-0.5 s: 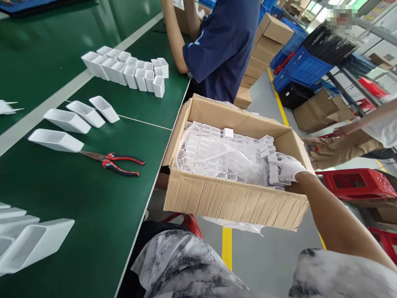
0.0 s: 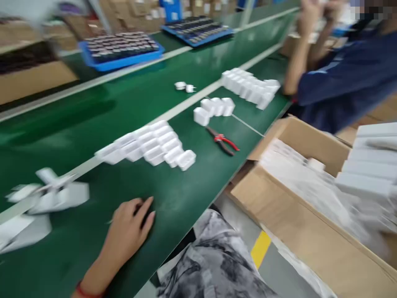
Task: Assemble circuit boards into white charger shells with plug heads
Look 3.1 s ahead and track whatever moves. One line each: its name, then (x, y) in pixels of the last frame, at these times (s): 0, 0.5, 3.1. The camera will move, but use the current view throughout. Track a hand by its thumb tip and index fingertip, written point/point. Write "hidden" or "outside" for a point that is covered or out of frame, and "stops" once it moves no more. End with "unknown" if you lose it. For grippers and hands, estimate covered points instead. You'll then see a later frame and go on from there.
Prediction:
bunch of white charger shells: (289, 221) (91, 214) (125, 168)
left hand: (150, 212)/(151, 201) (130, 261)/(136, 239) (241, 235)/(235, 224)

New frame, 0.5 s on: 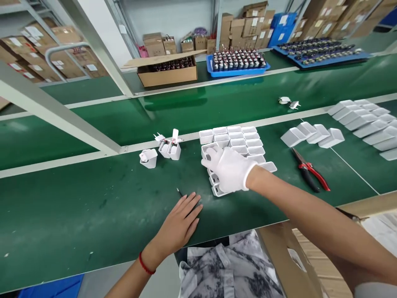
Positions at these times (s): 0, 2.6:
bunch of white charger shells: (214, 168) (244, 149)
left hand: (197, 218)/(204, 205) (312, 281)/(305, 264)
right hand: (218, 180)/(205, 165) (364, 222)/(334, 183)

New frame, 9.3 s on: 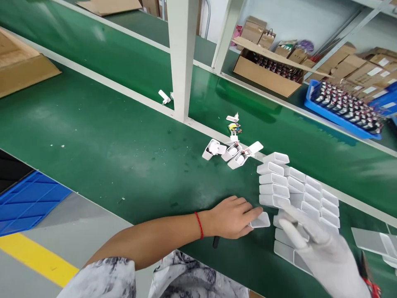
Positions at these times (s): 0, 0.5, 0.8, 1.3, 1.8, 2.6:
white charger shell: (260, 220) (258, 225) (258, 226) (252, 217) (276, 202) (274, 203)
green circuit board with plug head: (234, 126) (234, 126) (252, 124) outside hidden outside
left hand: (254, 227)/(261, 211) (251, 231)/(253, 217) (251, 231)/(255, 215) (248, 228)/(255, 214) (280, 220)/(285, 187) (275, 212)/(268, 195)
right hand: (279, 220)/(271, 201) (257, 134)/(259, 126) (244, 137)/(248, 125) (327, 158)/(309, 139) (351, 243)/(368, 180) (332, 203)/(322, 186)

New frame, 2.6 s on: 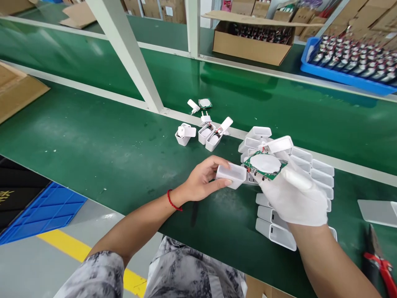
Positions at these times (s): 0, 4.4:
left hand: (232, 184)/(227, 168) (235, 201)/(238, 169)

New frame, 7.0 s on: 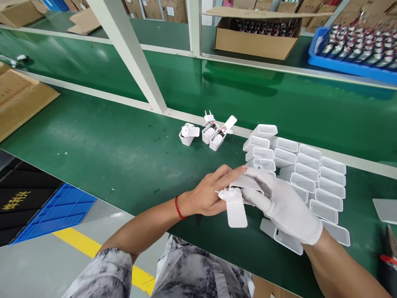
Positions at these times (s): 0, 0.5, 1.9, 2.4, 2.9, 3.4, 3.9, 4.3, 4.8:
white charger shell: (246, 185) (245, 196) (247, 191) (234, 180) (272, 159) (304, 146) (292, 133) (237, 171) (233, 163)
green circuit board with plug head: (238, 197) (234, 194) (238, 191) (226, 169) (267, 138) (315, 122) (289, 112) (222, 163) (223, 155)
left hand: (239, 200)/(250, 167) (236, 193)/(250, 172) (235, 188)/(248, 173) (229, 166)/(231, 180) (230, 168)/(239, 174) (245, 193)/(240, 192) (245, 194)/(245, 163) (226, 169)/(222, 149) (224, 163)/(215, 136)
right hand: (238, 183)/(229, 173) (240, 187)/(230, 172) (233, 179)/(230, 182) (238, 185)/(226, 177) (287, 149)/(261, 146) (308, 151)/(296, 132) (289, 131)/(284, 120) (245, 174)/(233, 166) (235, 161)/(232, 151)

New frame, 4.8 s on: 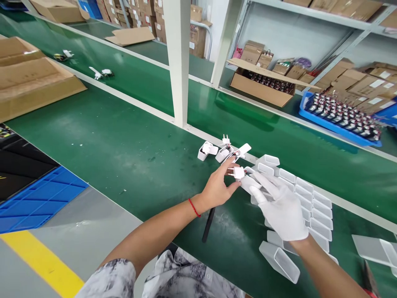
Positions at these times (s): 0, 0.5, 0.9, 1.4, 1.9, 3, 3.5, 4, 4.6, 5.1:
white charger shell: (249, 184) (215, 172) (207, 166) (206, 159) (194, 155) stops
green circuit board with plug head: (242, 175) (211, 167) (204, 160) (203, 153) (192, 148) stops
white charger shell: (266, 200) (266, 200) (266, 200) (266, 200) (266, 200) (266, 200) (264, 198) (254, 203) (247, 203) (251, 200)
left hand: (241, 182)/(237, 158) (254, 251)/(244, 241) (249, 247)/(247, 234) (248, 245)/(245, 234) (247, 244)/(248, 236) (250, 237)/(244, 232) (252, 222)/(255, 216) (256, 220)/(259, 193) (253, 217)/(245, 190) (258, 221)/(245, 193)
right hand: (254, 182)/(248, 173) (219, 172)/(212, 164) (203, 173)/(207, 161) (202, 163)/(208, 157) (193, 159)/(195, 154) (264, 176)/(260, 181) (272, 203)/(271, 210) (271, 201)/(261, 199) (247, 210)/(250, 202) (264, 200)/(248, 188)

